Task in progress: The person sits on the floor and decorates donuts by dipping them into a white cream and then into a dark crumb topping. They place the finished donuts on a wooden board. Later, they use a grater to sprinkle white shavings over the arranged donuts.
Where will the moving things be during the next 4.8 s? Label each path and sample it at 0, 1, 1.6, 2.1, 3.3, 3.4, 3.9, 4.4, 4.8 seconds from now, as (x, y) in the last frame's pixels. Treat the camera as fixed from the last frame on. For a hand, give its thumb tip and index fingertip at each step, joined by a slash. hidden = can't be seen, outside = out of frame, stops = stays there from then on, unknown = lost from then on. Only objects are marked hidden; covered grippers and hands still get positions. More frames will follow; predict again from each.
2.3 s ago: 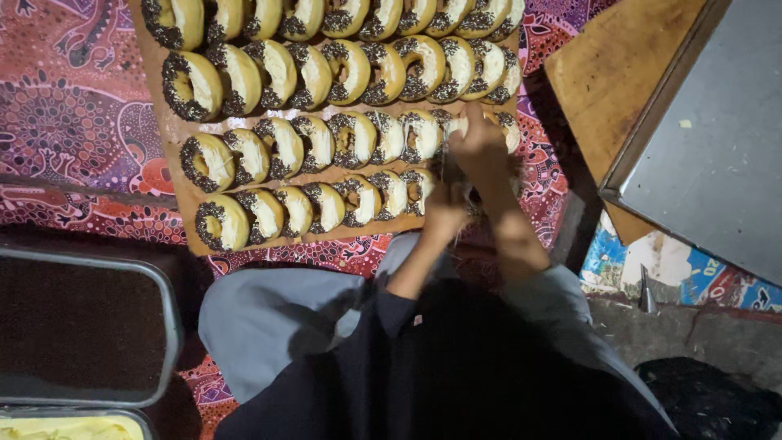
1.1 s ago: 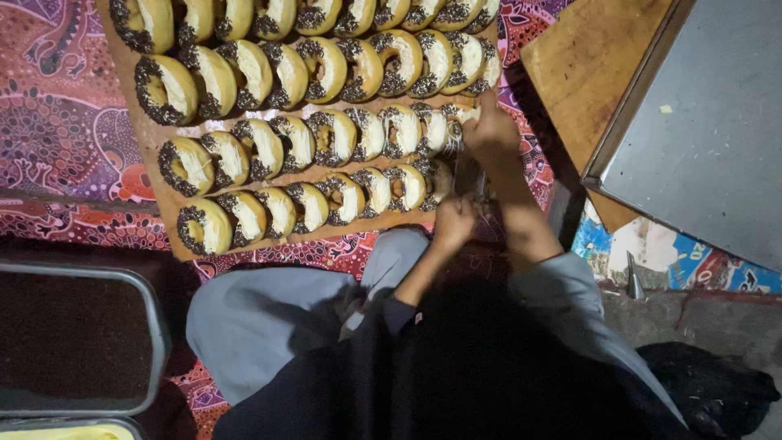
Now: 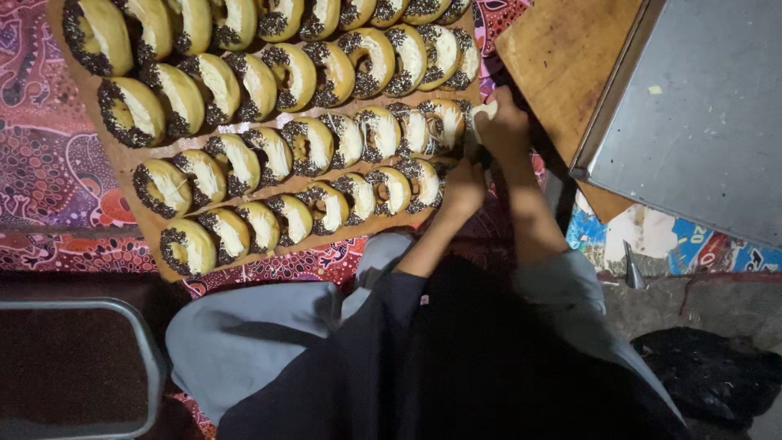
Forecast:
small metal hand grater: (473, 141) (439, 284) (389, 345) (340, 369) (144, 175) (137, 168) (172, 179) (163, 177) (156, 165)
block of white cheese: (484, 115) (553, 213) (614, 340) outside (94, 177) (103, 161) (110, 130) (107, 166) (95, 155)
left hand: (479, 164)/(474, 168) (441, 319)/(442, 326) (393, 376)/(397, 382) (351, 395)/(355, 403) (181, 208)/(198, 220) (170, 203)/(187, 203) (195, 207)/(202, 214) (190, 208)/(192, 208) (191, 197)/(194, 201)
right hand: (484, 110)/(492, 99) (573, 211)/(572, 196) (634, 363)/(647, 331) outside/(546, 439) (98, 181)/(76, 145) (112, 175)/(108, 143) (113, 140)/(106, 107) (110, 170)/(93, 138) (103, 166)/(85, 134)

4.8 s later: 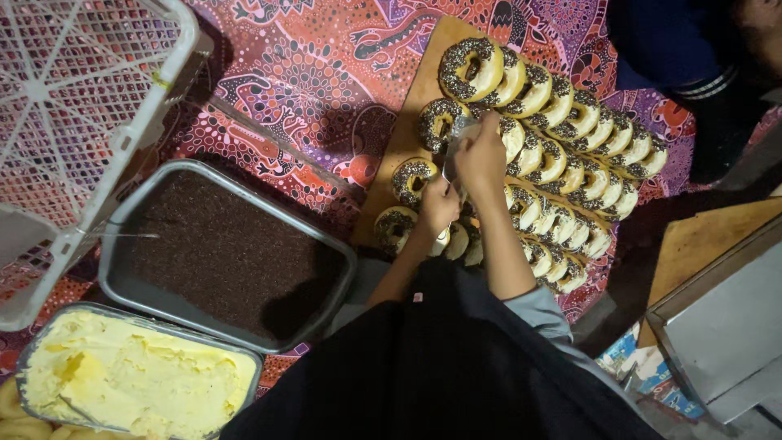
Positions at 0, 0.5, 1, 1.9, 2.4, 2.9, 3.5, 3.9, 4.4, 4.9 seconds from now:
small metal hand grater: (456, 147) (457, 190) (455, 148) (485, 181) (483, 183) (513, 162) (530, 195) (531, 202) (571, 190) (572, 216)
block of white cheese: (472, 132) (470, 121) (475, 139) (524, 170) (502, 136) (543, 160) (577, 178) (567, 157) (601, 193) (625, 198)
left hand: (460, 183)/(461, 187) (458, 220)/(452, 228) (457, 182)/(455, 193) (480, 209)/(479, 231) (486, 206)/(478, 221) (509, 192)/(499, 204) (525, 225)/(516, 242) (527, 239)/(517, 243) (565, 225)/(556, 230) (565, 245)/(559, 249)
right hand: (468, 141)/(483, 119) (470, 125)/(482, 105) (474, 147)/(491, 127) (523, 170)/(538, 149) (496, 140)/(509, 124) (541, 164)/(559, 145) (576, 173)/(596, 158) (564, 161)/(585, 143) (599, 201)/(614, 188) (624, 197)/(642, 186)

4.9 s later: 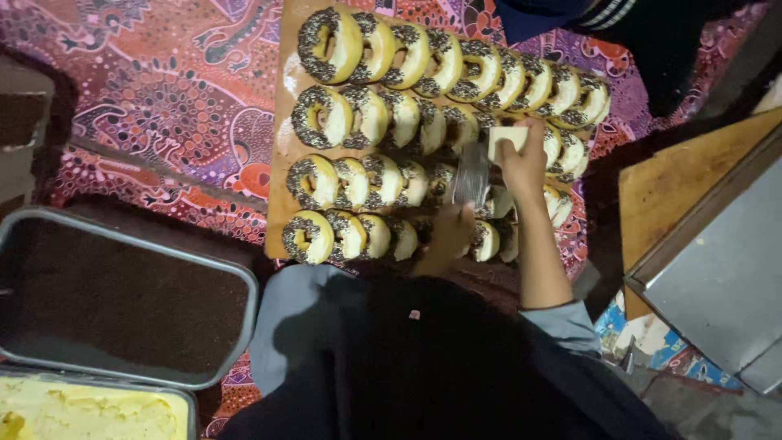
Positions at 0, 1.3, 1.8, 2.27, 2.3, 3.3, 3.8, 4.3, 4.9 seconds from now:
small metal hand grater: (472, 175) (515, 211) (525, 187) (535, 216) (538, 207) (487, 264) (483, 251) (467, 242) (535, 239)
block of white cheese: (507, 142) (542, 142) (548, 168) (588, 196) (588, 199) (590, 237) (590, 159) (609, 248) (580, 323)
left hand: (470, 207)/(470, 213) (509, 242)/(500, 253) (526, 213)/(517, 220) (525, 244)/(518, 248) (529, 237)/(521, 240) (491, 287)/(484, 295) (477, 282)/(472, 305) (460, 272)/(454, 288) (516, 258)/(514, 271)
right hand: (505, 141)/(520, 124) (538, 149)/(553, 132) (544, 169)/(562, 155) (586, 195)/(598, 183) (588, 200)/(599, 188) (595, 232)/(598, 215) (600, 157)/(592, 152) (620, 240)/(616, 231) (583, 320)/(581, 308)

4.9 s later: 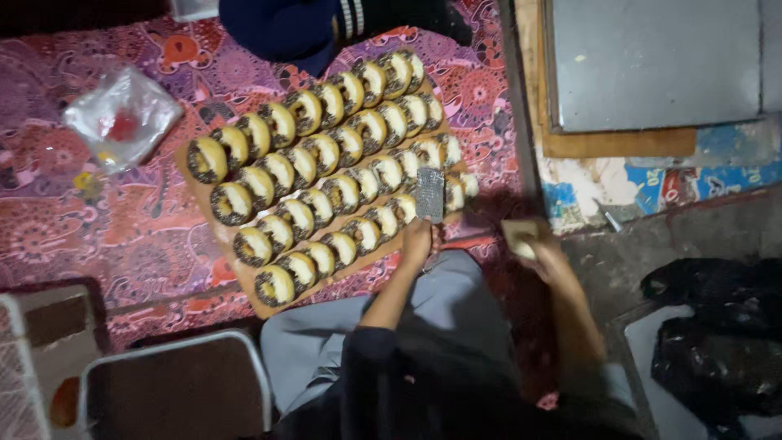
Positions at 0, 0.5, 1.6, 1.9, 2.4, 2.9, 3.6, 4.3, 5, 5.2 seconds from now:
small metal hand grater: (430, 194) (444, 127) (368, 252) (250, 203) (209, 171) (245, 179) (256, 173) (271, 161) (297, 167) (289, 122)
block of white cheese: (520, 238) (456, 119) (433, 143) (276, 176) (183, 159) (200, 140) (212, 128) (233, 111) (253, 107) (280, 105)
left hand: (427, 219)/(431, 231) (453, 151)/(459, 164) (380, 275)/(391, 288) (263, 224)/(278, 235) (232, 190)/(238, 201) (264, 209)/(265, 204) (268, 199)/(280, 204) (283, 187)/(295, 195) (309, 190)/(318, 197) (304, 151)/(318, 162)
right hand: (519, 235)/(516, 224) (453, 122)/(458, 116) (432, 143)/(436, 130) (275, 176)/(273, 154) (182, 159)/(180, 140) (195, 139)/(195, 122) (208, 128)/(207, 114) (229, 109)/(232, 94) (250, 105)/(251, 92) (277, 100)/(279, 86)

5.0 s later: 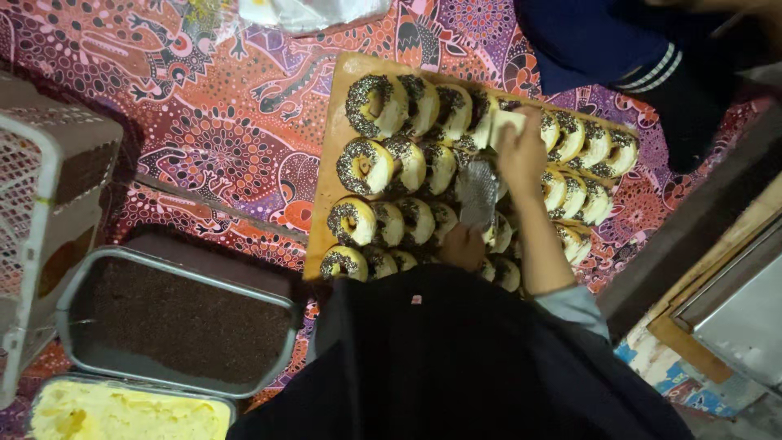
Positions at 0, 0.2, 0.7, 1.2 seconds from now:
small metal hand grater: (478, 193) (509, 152) (505, 191) (515, 171)
block of white cheese: (508, 127) (543, 154) (539, 126) (543, 140)
left hand: (478, 226)/(476, 233) (504, 191)/(504, 206) (502, 223)/(497, 230) (520, 204)/(511, 214)
right hand: (509, 125)/(520, 112) (546, 149)/(559, 138) (541, 124)/(553, 109) (543, 138)/(556, 126)

